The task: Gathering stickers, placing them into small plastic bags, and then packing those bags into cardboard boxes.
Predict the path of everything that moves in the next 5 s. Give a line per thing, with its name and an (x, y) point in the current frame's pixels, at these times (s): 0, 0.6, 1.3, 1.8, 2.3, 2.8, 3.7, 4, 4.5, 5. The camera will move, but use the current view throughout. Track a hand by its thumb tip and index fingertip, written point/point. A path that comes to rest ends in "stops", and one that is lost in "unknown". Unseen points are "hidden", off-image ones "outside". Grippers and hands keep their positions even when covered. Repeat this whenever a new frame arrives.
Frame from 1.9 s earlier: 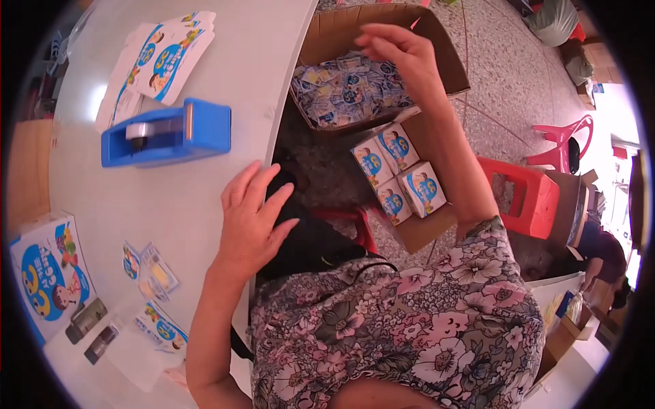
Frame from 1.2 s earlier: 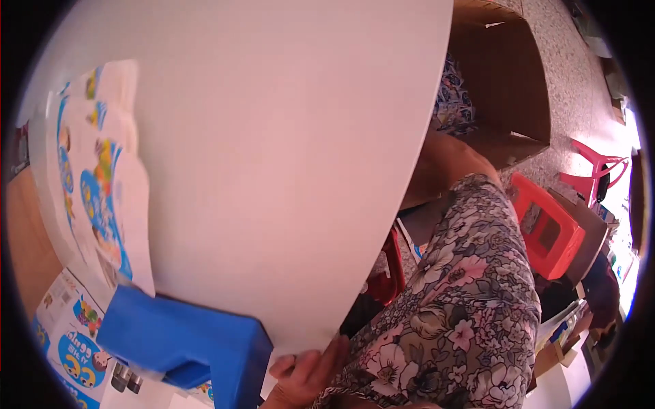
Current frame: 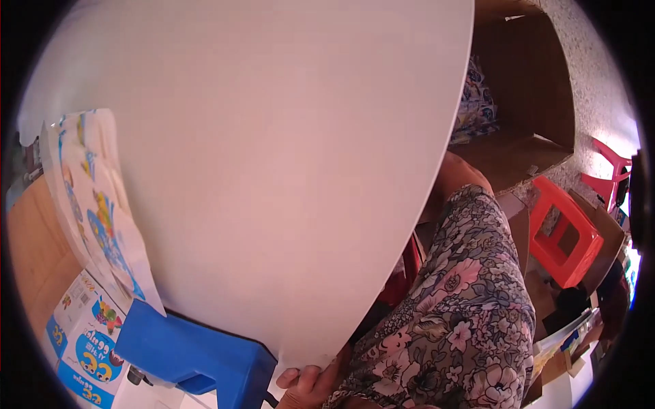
loose bunch of small plastic packets: hidden (422, 89) hidden (121, 372) (153, 311) (161, 335) stops
stack of small plastic packets: hidden hidden hidden hidden hidden hidden hidden (247, 380) (256, 392) (278, 390)
left hand: (329, 368)/(326, 349) (352, 350)/(343, 335) (354, 366)/(346, 376) (258, 350)/(225, 343) (267, 361)/(229, 357) (259, 368)/(245, 369) (243, 395)/(225, 402) (257, 382)/(249, 387) (259, 393)/(253, 393) (286, 388)/(272, 393)
right hand: (364, 143)/(381, 121) (423, 99)/(420, 81) unknown

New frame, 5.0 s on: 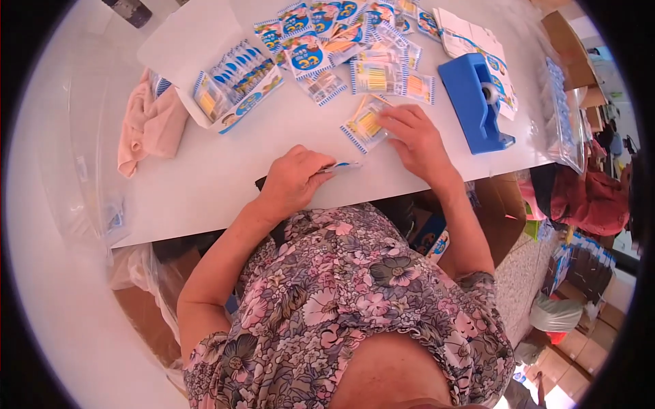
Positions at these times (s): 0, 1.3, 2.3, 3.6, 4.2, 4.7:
stack of small plastic packets: (338, 167) (366, 162) (358, 162) (341, 146) (348, 145) (349, 147)
small plastic packet of sticks: (366, 123) (372, 78) hidden hidden hidden hidden
left hand: (325, 177)/(332, 161) (360, 173)/(362, 160) (336, 169)/(349, 155) (321, 150)/(331, 132) (322, 148)/(339, 128) (329, 156)/(340, 128)
right hand: (390, 140)/(382, 122) (371, 92)/(370, 89) (393, 94)/(388, 80) (357, 74)/(357, 70) (395, 95)/(393, 85) (356, 75)/(357, 64)

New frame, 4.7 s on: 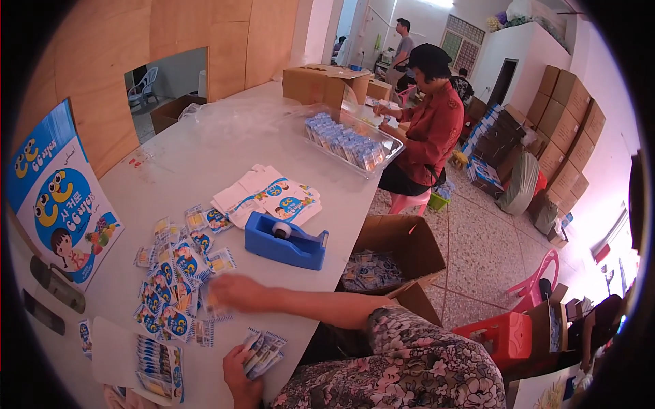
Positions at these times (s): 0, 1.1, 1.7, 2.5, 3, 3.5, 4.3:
left hand: (261, 368)/(247, 350) (266, 374)/(261, 357) (268, 371)/(248, 354) stops
right hand: (222, 307)/(216, 299) (242, 327)/(242, 325) (207, 329)/(210, 319) (206, 292)/(189, 297) (222, 290)/(209, 300) (214, 292)/(201, 291) (172, 322)/(171, 310)

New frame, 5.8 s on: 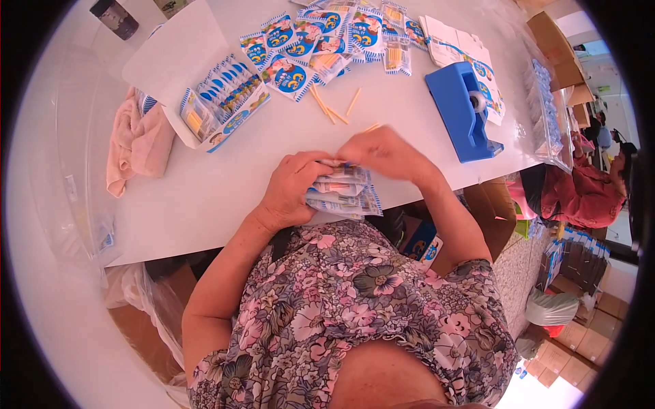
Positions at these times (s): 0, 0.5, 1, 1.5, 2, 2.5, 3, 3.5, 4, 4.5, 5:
stack of small plastic packets: (343, 191) (346, 194) (345, 193) (344, 179) (345, 180) (345, 177) (343, 173) (344, 177) (343, 176) (325, 176) (340, 147)
cluster of thin yellow sticks: (343, 112) (360, 104) (376, 101) stops
left hand: (325, 193)/(332, 167) (332, 199)/(338, 165) (324, 196)/(332, 168) (331, 193)/(332, 161) (327, 190)/(333, 161) (331, 186)/(329, 156) (331, 181)/(323, 151) (334, 186)/(328, 150) (333, 183)/(324, 151) (332, 182)/(318, 145) (354, 196)/(313, 97)
right hand: (346, 151)/(339, 142) (349, 126)/(339, 101) (305, 87)/(305, 84) (341, 37)/(333, 30) (321, 49)/(310, 46) (311, 50)/(312, 37) (338, 88)/(335, 83) (316, 48)/(312, 39) (337, 140)/(334, 134) (340, 191)/(315, 128) (338, 191)/(348, 109)

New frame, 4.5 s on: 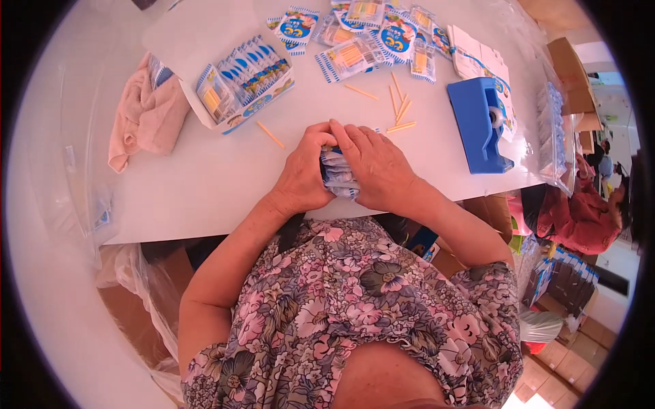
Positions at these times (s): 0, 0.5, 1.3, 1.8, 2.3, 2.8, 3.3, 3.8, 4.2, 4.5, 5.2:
white and blue cardboard display box: (237, 82) (237, 82) (237, 82) (243, 80) (243, 105) (249, 96) (255, 95) (243, 99) (247, 97) (249, 93) (243, 97)
stack of small plastic packets: (341, 172) (362, 144) (372, 152) (366, 122) (246, 93) (260, 93) (270, 92) (242, 96) (254, 94) (253, 93) (244, 96)
left hand: (346, 178)/(338, 140) (370, 195)/(341, 90) (289, 157)/(190, 114) (260, 123)/(192, 64) (286, 137)/(197, 99) (292, 142)/(233, 86) (297, 134)/(271, 73) (243, 148)/(234, 126) (296, 152)/(268, 86) (314, 146)/(280, 77) (249, 145)/(242, 121)
right hand: (352, 188)/(337, 122) (353, 188)/(373, 108) (371, 182)/(380, 125) (355, 154)/(362, 98) (247, 124)/(266, 76) (263, 83)/(272, 67) (300, 60)/(297, 44) (257, 109)/(264, 100) (291, 69)/(287, 48) (293, 71)/(298, 39) (267, 93)/(270, 71)

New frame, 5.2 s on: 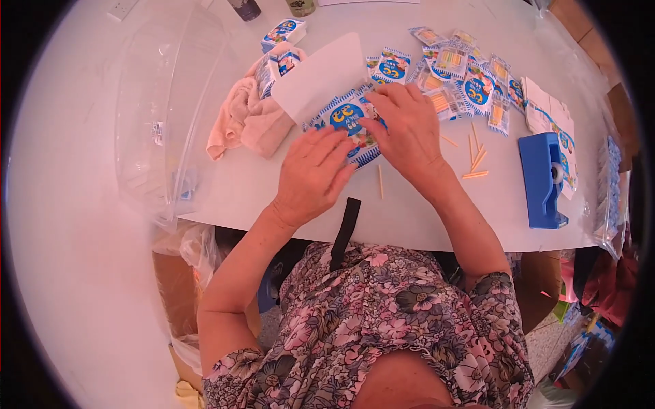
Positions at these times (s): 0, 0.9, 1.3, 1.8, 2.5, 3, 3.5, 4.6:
stack of small plastic packets: (346, 125) (350, 120) (345, 121) (349, 131) (354, 137) (357, 122) (357, 122) hidden
left hand: (343, 167)/(342, 145) (401, 168)/(367, 105) unknown
right hand: (365, 126)/(371, 108) (383, 123)/(381, 89) (368, 122)/(371, 88) (367, 135)/(372, 99) (394, 133)/(384, 116) (392, 199)/(382, 183) (355, 36)/(342, 54) (384, 157)/(358, 124)

